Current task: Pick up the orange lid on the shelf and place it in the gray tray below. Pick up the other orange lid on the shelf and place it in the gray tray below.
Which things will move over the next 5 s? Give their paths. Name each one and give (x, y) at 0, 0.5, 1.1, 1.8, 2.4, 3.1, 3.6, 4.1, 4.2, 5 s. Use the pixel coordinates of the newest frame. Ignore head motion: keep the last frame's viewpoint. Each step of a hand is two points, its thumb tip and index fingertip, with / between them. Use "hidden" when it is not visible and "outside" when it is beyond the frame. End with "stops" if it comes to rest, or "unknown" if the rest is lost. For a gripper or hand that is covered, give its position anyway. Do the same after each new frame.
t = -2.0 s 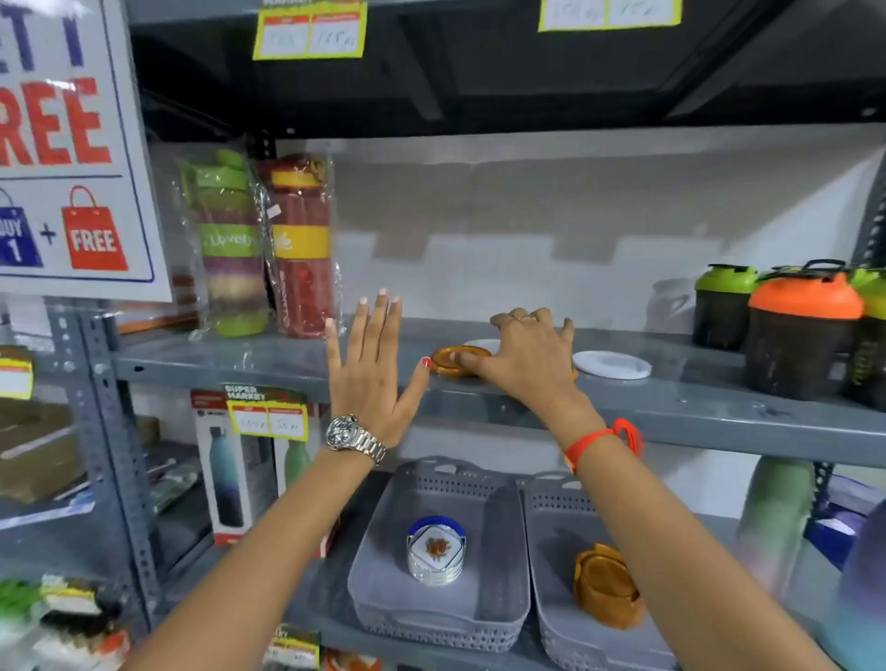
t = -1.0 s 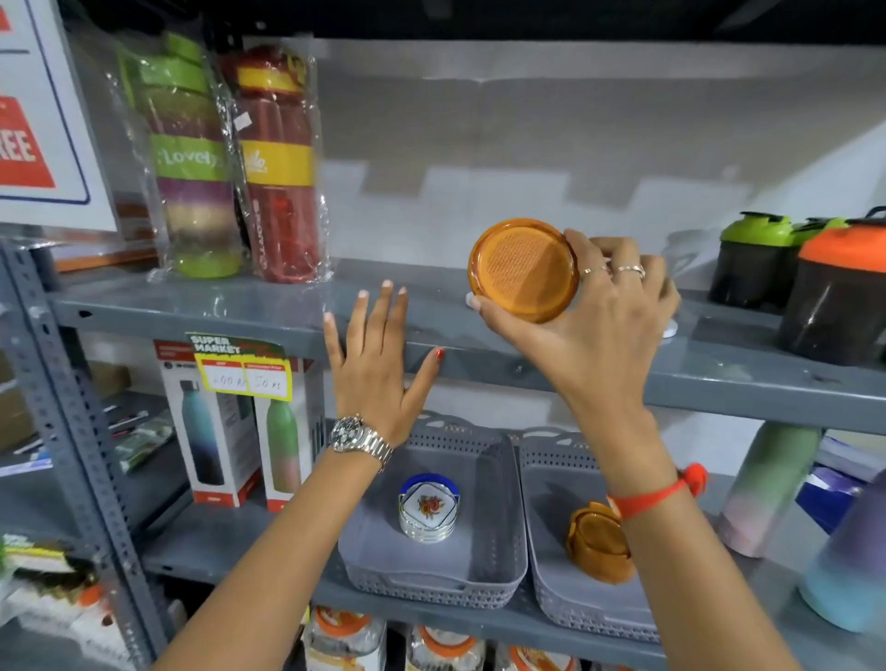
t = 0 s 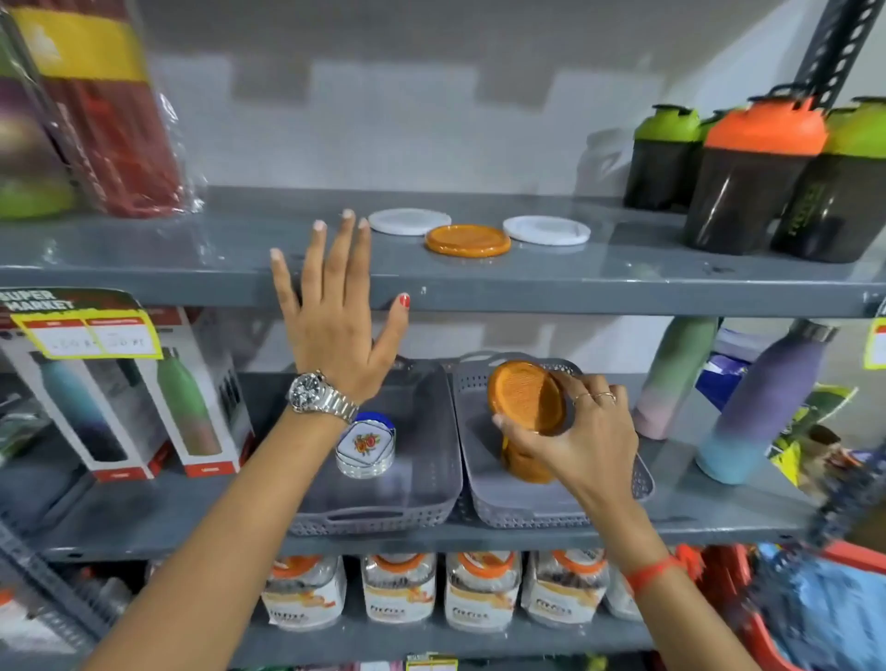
orange round lid: (526, 397) (529, 438) (542, 435) (542, 435) (542, 435) (542, 435) hidden hidden hidden hidden
orange round lid: (468, 241) (468, 241) (468, 241) (458, 238) (520, 112) (538, 252) (546, 428) (526, 436) stops
right hand: (497, 416)/(548, 379) (515, 441)/(553, 438) (553, 303)/(555, 321) (429, 235)/(500, 244) (466, 174)/(608, 67) (500, 300)/(593, 218) (523, 435)/(556, 439) (516, 443)/(546, 437) (518, 442)/(547, 436) (536, 223)/(587, 208)

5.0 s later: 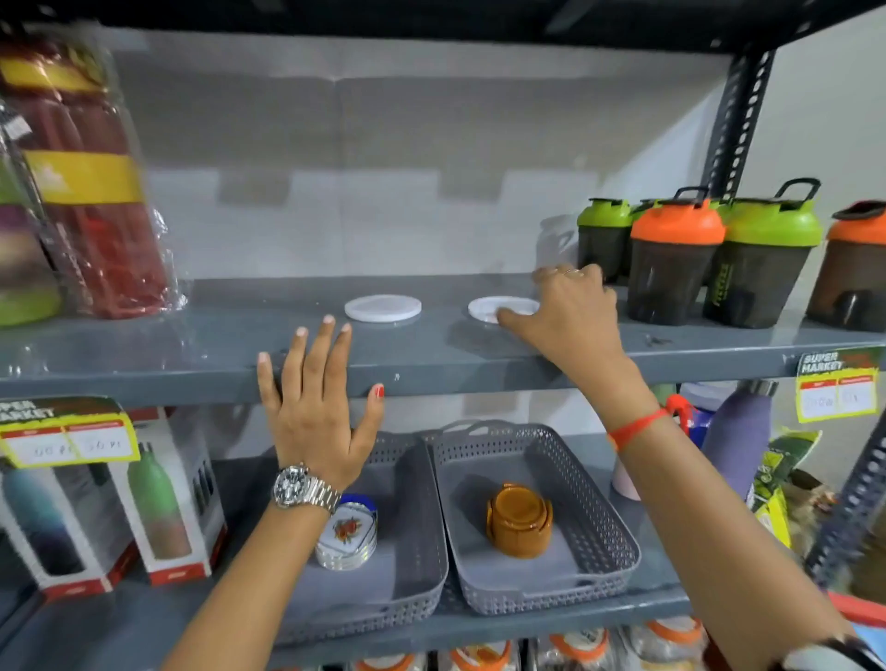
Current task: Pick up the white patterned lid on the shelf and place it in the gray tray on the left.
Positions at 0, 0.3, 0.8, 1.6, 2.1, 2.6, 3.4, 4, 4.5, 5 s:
white floral patterned lid: (503, 309) (498, 307) (467, 265) (480, 233) (488, 330) (386, 512) (350, 542) (339, 540) (339, 523) (339, 523)
right hand: (496, 309)/(540, 292) (471, 317)/(522, 307) (436, 303)/(500, 236) (532, 244)/(459, 233) (536, 337)/(458, 323) (417, 489)/(382, 513) (352, 551)/(351, 536) (330, 542)/(326, 537) (461, 401)/(425, 397) (354, 311)/(403, 287)

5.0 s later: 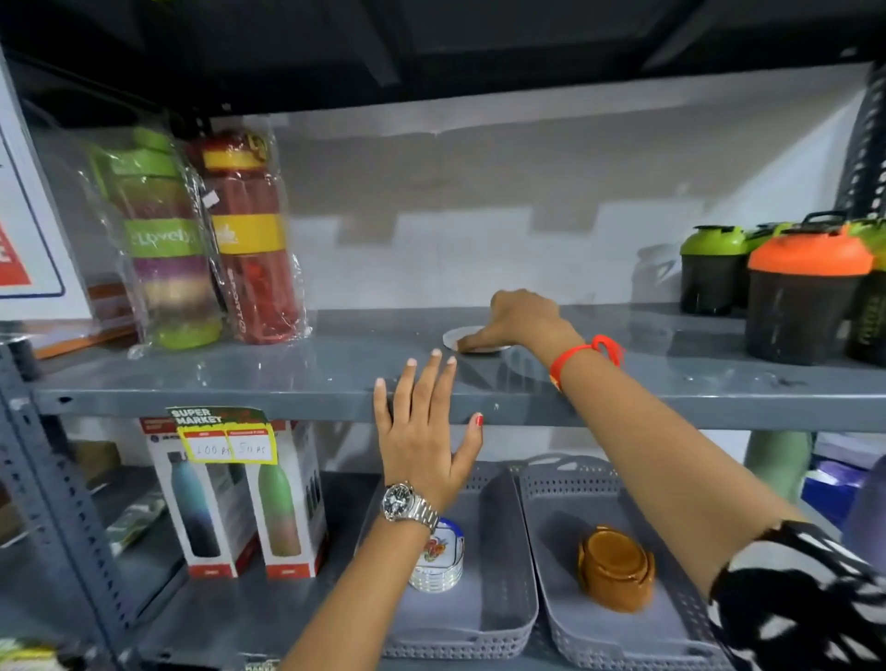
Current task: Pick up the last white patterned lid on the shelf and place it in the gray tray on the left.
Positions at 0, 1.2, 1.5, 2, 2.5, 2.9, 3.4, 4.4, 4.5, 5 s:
white floral patterned lid: (476, 339) (529, 304) (578, 288) (577, 395) (462, 548) (438, 552) (439, 554) (433, 542) stops
left hand: (472, 404)/(445, 354) (475, 397)/(448, 359) (475, 395)/(447, 355) (477, 400)/(448, 353) (473, 402)/(446, 356) (473, 401)/(444, 356) (475, 399)/(445, 356) (380, 505)/(379, 527) (394, 508)/(411, 531) (399, 491)/(435, 530)
right hand: (453, 343)/(498, 320) (497, 357)/(555, 286) (641, 297)/(554, 287) (612, 392)/(531, 382) (482, 531)/(452, 548) (445, 555)/(424, 554) (442, 572)/(445, 563) (489, 540)/(458, 550) (489, 539)/(456, 550) (481, 534)/(451, 554)

